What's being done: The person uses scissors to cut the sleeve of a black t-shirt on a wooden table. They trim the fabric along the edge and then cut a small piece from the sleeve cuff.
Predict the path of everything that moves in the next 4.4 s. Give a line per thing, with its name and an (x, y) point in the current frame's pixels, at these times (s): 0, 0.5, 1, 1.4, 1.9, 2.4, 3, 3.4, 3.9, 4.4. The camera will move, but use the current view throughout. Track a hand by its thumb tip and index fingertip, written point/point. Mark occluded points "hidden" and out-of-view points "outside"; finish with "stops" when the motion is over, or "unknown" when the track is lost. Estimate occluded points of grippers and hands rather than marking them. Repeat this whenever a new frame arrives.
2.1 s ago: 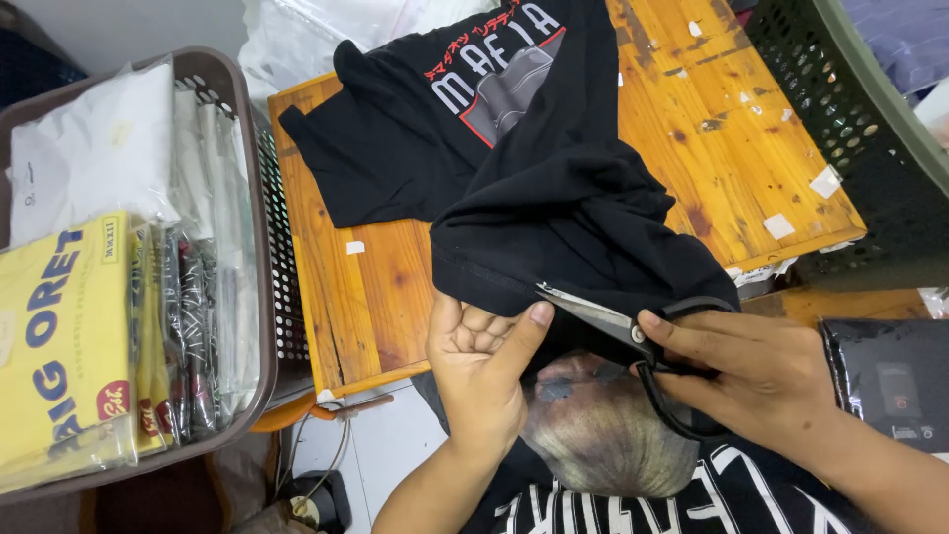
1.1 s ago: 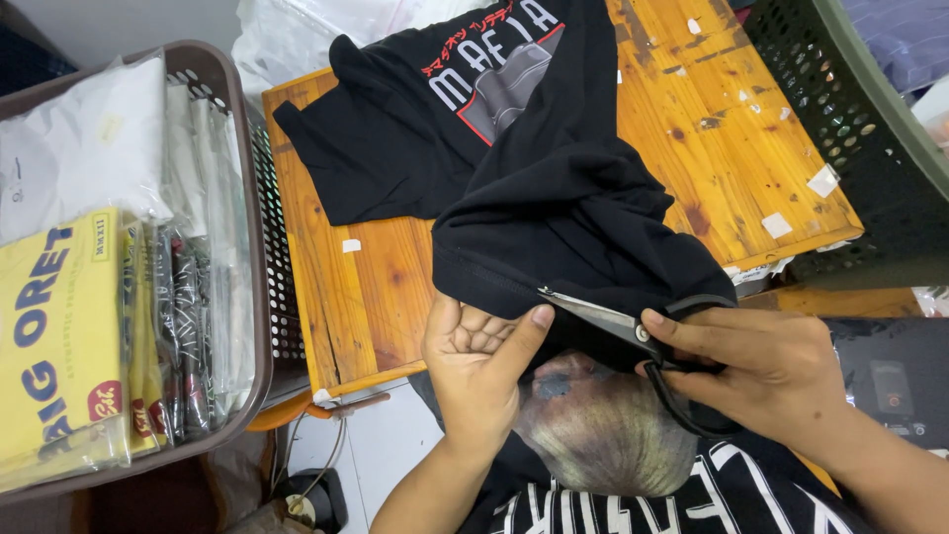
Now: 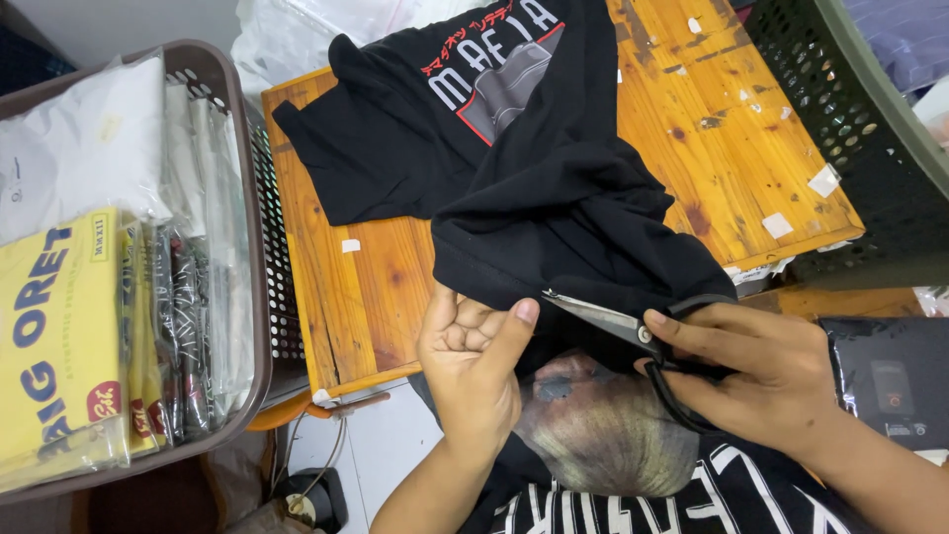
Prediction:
left hand: (529, 305)/(466, 240) (539, 308)/(476, 247) (549, 310)/(476, 242) (548, 306)/(476, 242) (544, 307)/(474, 246) (547, 307)/(477, 244) (556, 313)/(499, 247) (551, 310)/(490, 248) (549, 313)/(493, 264) (548, 314)/(496, 282)
right hand: (650, 357)/(652, 317) (657, 351)/(655, 317) (636, 363)/(654, 317) (638, 362)/(646, 315) (631, 358)/(651, 317) (623, 365)/(645, 317) (631, 362)/(650, 323) (631, 357)/(651, 321) (628, 363)/(643, 322) (633, 366)/(648, 318)

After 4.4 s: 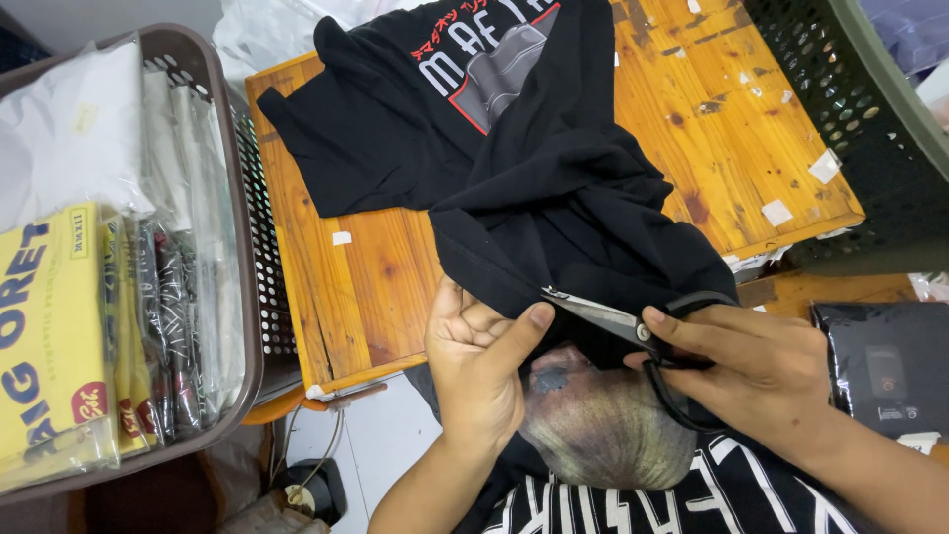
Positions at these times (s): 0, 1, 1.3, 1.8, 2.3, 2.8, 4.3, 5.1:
black-handled scissors: (644, 331) (651, 333) (655, 332) (651, 328) (647, 329) (645, 325) (645, 329) (824, 232)
left hand: (546, 310)/(491, 278) (553, 312)/(498, 263) (553, 310)/(498, 264) (554, 310)/(502, 282) (552, 309)/(500, 281) (553, 307)/(501, 279) (551, 306)/(518, 308) (499, 292)/(432, 235)
right hand: (633, 363)/(649, 314) (643, 357)/(654, 318) (651, 365)/(661, 317) (637, 373)/(655, 311) (641, 364)/(650, 315) (630, 373)/(647, 308) (638, 380)/(646, 310) (802, 286)/(790, 191)

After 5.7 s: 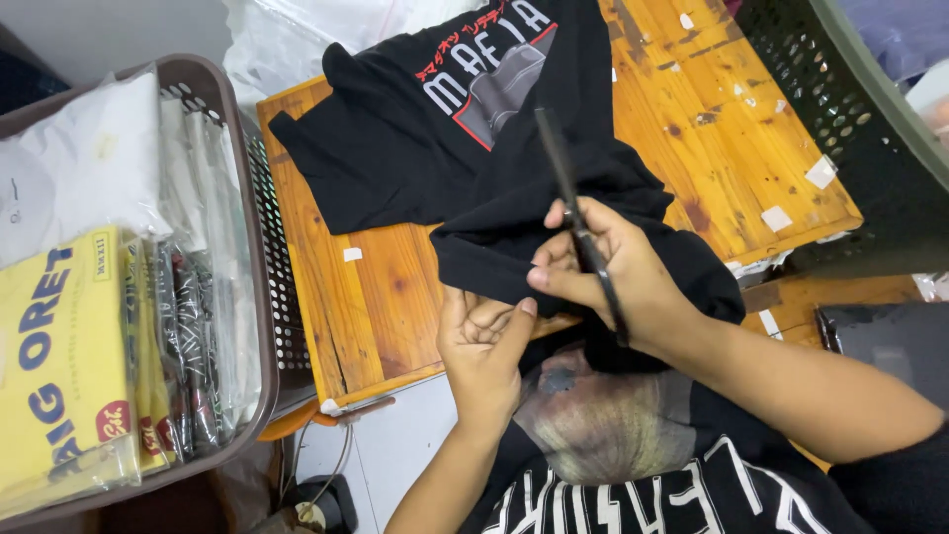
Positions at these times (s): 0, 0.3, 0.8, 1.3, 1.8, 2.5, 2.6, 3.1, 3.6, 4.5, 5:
black-handled scissors: (578, 225) (613, 209) (606, 230) (599, 295) (653, 207) (646, 236) (648, 242) (639, 256) (623, 163) (627, 139) (739, 81)
left hand: (529, 304)/(468, 248) (513, 309)/(441, 271) (564, 313)/(465, 243) (483, 282)/(458, 261) (508, 334)/(469, 271) (544, 269)/(524, 245) (560, 239)/(534, 217) (542, 229)/(543, 222) (542, 248)/(542, 222) (541, 261)/(537, 216) (543, 260)/(538, 226)
right hand: (531, 281)/(550, 230) (565, 244)/(577, 214) (559, 283)/(577, 235) (578, 346)/(572, 305) (603, 229)/(631, 213) (605, 269)/(631, 238) (603, 276)/(630, 243) (599, 281)/(624, 249) (587, 196)/(628, 152) (569, 167)/(606, 115) (708, 64)/(741, 42)

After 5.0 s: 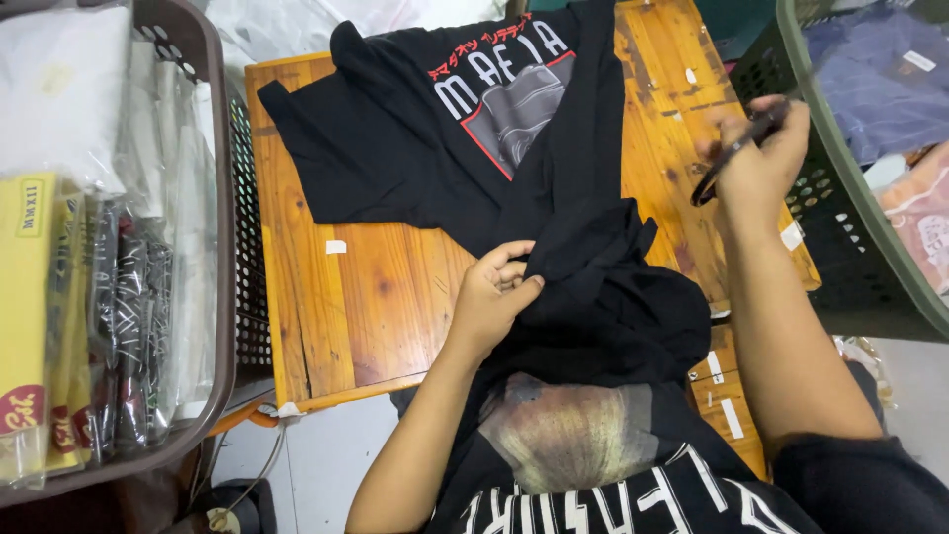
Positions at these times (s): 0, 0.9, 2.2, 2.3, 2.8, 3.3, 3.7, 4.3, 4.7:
black t-shirt with MAFIA print: (516, 181) (540, 186) (503, 175) (505, 176) (510, 167) stops
black-handled scissors: (749, 139) (699, 86) (613, 265) (608, 267) (639, 222) (641, 231) (644, 231) (620, 231) (644, 201)
left hand: (543, 282)/(541, 246) (532, 274)/(517, 239) (457, 271)/(348, 227) (456, 275)/(339, 235) (528, 283)/(493, 247) (545, 288)/(494, 232) (545, 297)/(482, 235) (446, 246)/(421, 206) (577, 292)/(568, 269)
right hand: (723, 118)/(757, 103) (662, 69)/(705, 63) (557, 319)/(592, 281) (559, 318)/(588, 282) (588, 258)/(618, 235) (584, 276)/(612, 247) (586, 272)/(615, 244) (571, 261)/(600, 238) (592, 226)/(615, 210)

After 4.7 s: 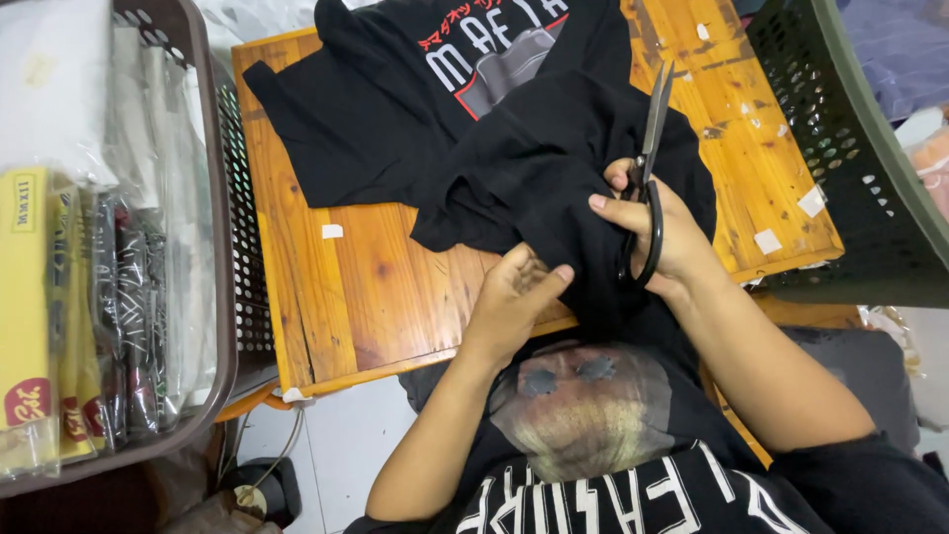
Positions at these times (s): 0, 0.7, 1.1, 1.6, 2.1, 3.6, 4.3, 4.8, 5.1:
black t-shirt with MAFIA print: (509, 142) (515, 145) (511, 146) (512, 144) (514, 142) (494, 139) (493, 139) (489, 136) (486, 134)
black-handled scissors: (645, 172) (645, 163) (675, 159) (630, 209) (651, 175) (659, 178) (649, 216) (646, 208) (660, 195)
left hand: (577, 270)/(568, 247) (504, 242)/(518, 236) (464, 247)/(477, 233) (481, 243)/(464, 204) (564, 262)/(550, 246) (468, 244)/(429, 216) (535, 256)/(529, 255) (500, 239)/(507, 263) (577, 275)/(538, 268)
right hand: (591, 201)/(615, 183) (592, 188)/(622, 176) (606, 197)/(641, 172) (580, 288)/(605, 220) (585, 233)/(611, 196) (598, 220)/(635, 196) (565, 273)/(625, 227) (583, 247)/(618, 231) (582, 224)/(617, 214)

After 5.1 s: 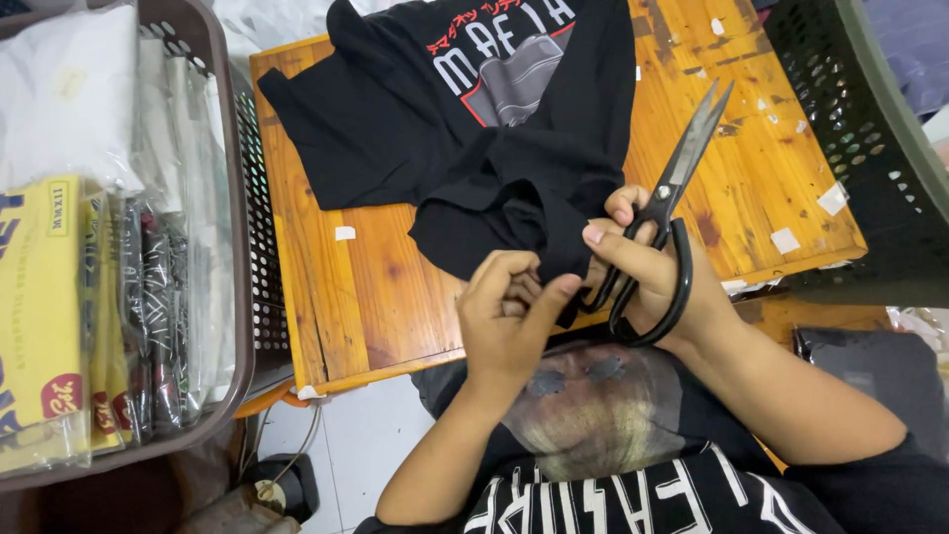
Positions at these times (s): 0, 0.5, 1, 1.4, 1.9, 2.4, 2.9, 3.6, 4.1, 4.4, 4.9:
black-handled scissors: (663, 197) (677, 240) (680, 185) (687, 181) (684, 189) (707, 190) (675, 227) (670, 209) (679, 195) (657, 197) (663, 221)
left hand: (579, 278)/(541, 270) (556, 265)/(548, 274) (573, 260)/(561, 271) (581, 264)/(559, 278) (568, 254)/(564, 256) (591, 268)/(563, 259) (563, 264)/(552, 276) (551, 260)/(551, 275) (590, 286)/(552, 254) (528, 250)/(522, 247) (412, 244)/(416, 241)
right hand: (584, 226)/(620, 216) (561, 302)/(638, 239) (598, 228)/(647, 210) (609, 212)/(649, 200) (606, 223)/(649, 212) (619, 215)/(655, 209) (597, 262)/(658, 232) (599, 231)/(632, 226) (606, 215)/(640, 211) (580, 253)/(637, 201) (586, 234)/(642, 216)

